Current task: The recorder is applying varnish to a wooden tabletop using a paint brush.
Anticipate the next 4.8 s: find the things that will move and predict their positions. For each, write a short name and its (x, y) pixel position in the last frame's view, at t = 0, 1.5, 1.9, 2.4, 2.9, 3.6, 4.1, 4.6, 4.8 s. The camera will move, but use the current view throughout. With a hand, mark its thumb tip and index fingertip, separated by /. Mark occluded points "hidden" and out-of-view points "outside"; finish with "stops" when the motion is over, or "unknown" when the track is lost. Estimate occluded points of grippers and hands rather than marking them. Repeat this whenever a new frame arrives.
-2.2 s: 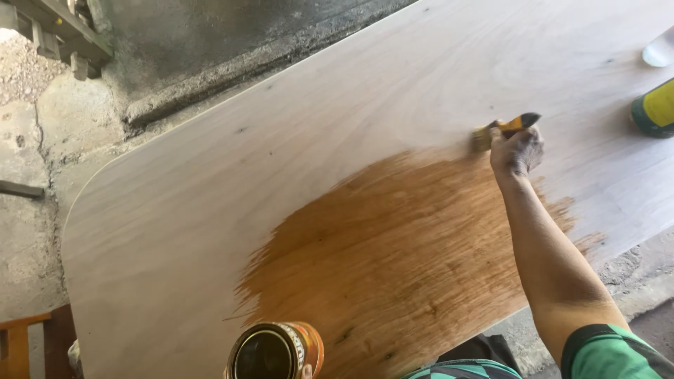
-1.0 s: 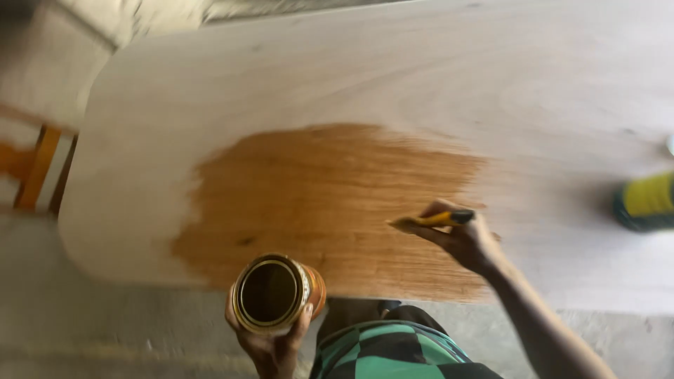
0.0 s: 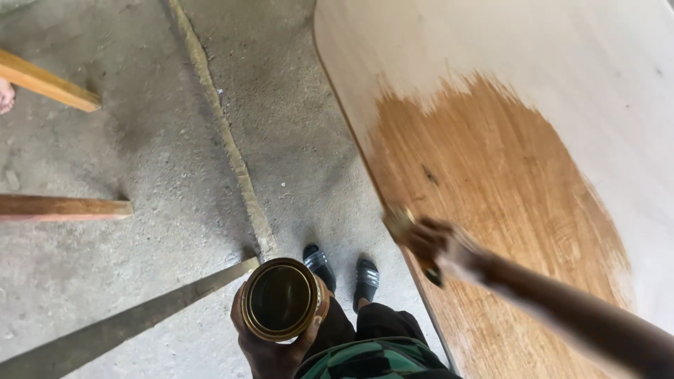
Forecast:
paint brush with yellow and black handle: (415, 244) (501, 273) (528, 193) (537, 361) (457, 198) (334, 294) (315, 232) (427, 161) (427, 142)
open orange varnish can: (283, 299) (296, 280) (312, 283) (304, 282) (323, 293) (327, 271) (306, 234) (298, 189) (281, 169)
left hand: (317, 317)/(247, 283) (323, 304)/(258, 260) (333, 304)/(277, 256) (329, 299)/(267, 259) (344, 309)/(282, 270) (342, 306)/(305, 245) (324, 254)/(278, 205) (320, 212)/(269, 162) (307, 191)/(252, 144)
right hand: (409, 237)/(403, 233) (492, 265)/(486, 261) (518, 204)/(516, 195) (528, 346)/(528, 342) (428, 212)/(434, 203) (327, 284)/(341, 282) (318, 237)/(320, 234) (404, 168)/(407, 163) (415, 146)/(417, 143)

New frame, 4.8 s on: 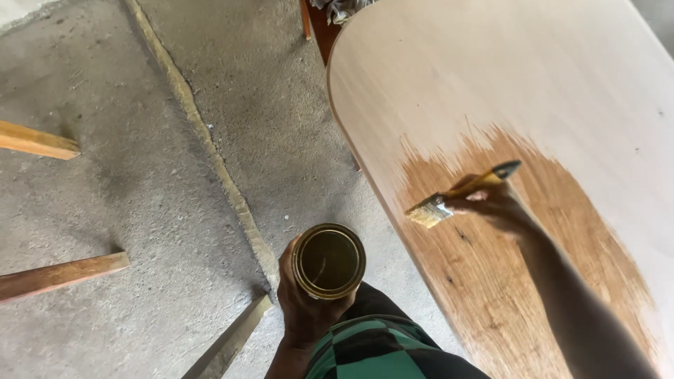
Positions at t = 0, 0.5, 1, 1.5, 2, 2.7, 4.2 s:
paint brush with yellow and black handle: (461, 194) (385, 140) (376, 164) (416, 223) (369, 162) (378, 145) (335, 152)
open orange varnish can: (329, 262) (261, 245) (246, 245) (238, 234) (229, 230) (207, 215) (199, 157)
left hand: (358, 280)/(295, 242) (296, 261)/(226, 238) (280, 257)/(204, 239) (272, 248)/(197, 229) (260, 243)/(189, 221) (233, 227)/(168, 207) (219, 177)/(160, 134)
right hand: (450, 199)/(449, 193) (378, 141)/(380, 139) (374, 183)/(367, 178) (407, 225)/(405, 225) (364, 148)/(363, 150) (373, 137)/(375, 140) (337, 136)/(331, 133)

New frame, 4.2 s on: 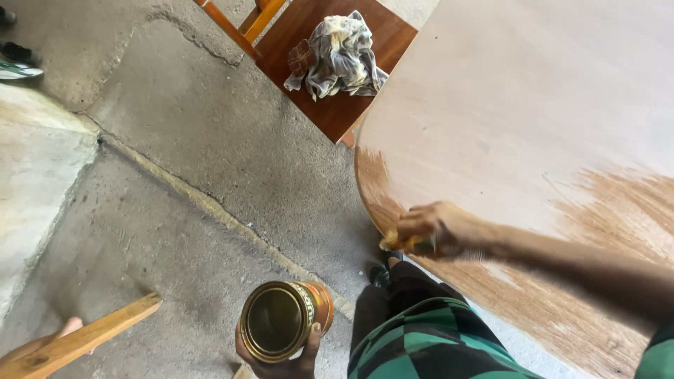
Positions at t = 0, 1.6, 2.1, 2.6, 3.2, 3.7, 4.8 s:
paint brush with yellow and black handle: (403, 242) (406, 21) (404, 77) (388, 148) (398, 113) outside (421, 64)
open orange varnish can: (284, 318) hidden hidden (221, 162) (235, 134) (251, 117) (264, 25)
right hand: (395, 222)/(388, 223) (391, 46)/(399, 49) (387, 93)/(397, 94) (393, 144)/(392, 133) (393, 115)/(396, 106) outside (404, 70)/(410, 68)

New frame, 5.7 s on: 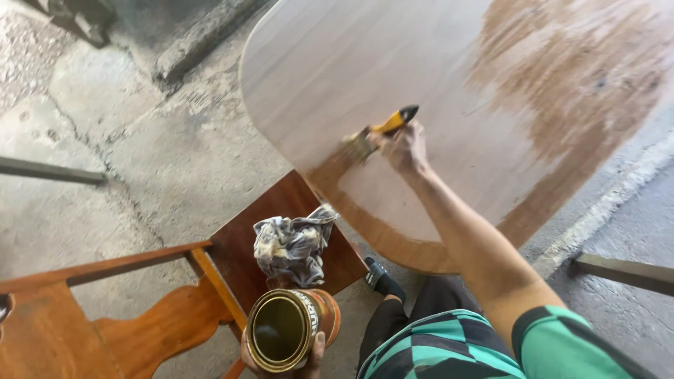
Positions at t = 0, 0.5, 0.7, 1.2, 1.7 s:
paint brush with yellow and black handle: (381, 133) (366, 200) (481, 124) (478, 236) (420, 303)
open orange varnish can: (292, 327) (336, 310) (365, 295) (399, 289) (403, 301)
left hand: (319, 331)/(251, 323) (369, 311)/(299, 298) (395, 305)/(322, 292) (426, 291)/(356, 284) (432, 308)/(362, 297)
right hand: (370, 139)/(372, 135) (369, 205)/(371, 196) (469, 126)/(476, 136) (451, 243)/(454, 231) (416, 299)/(404, 298)

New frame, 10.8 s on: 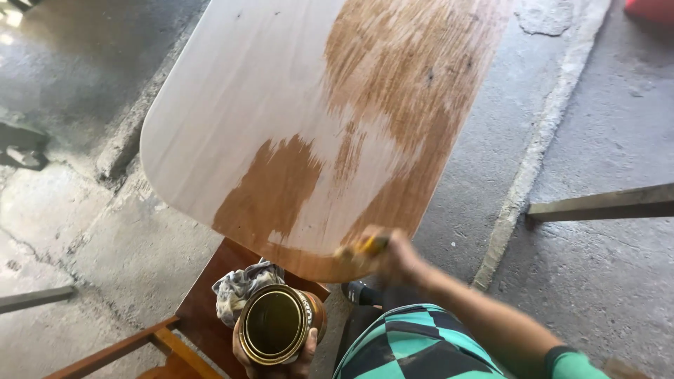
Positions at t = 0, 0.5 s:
paint brush with yellow and black handle: (361, 249) (371, 209)
right hand: (364, 251)/(366, 246) (379, 202)/(374, 190)

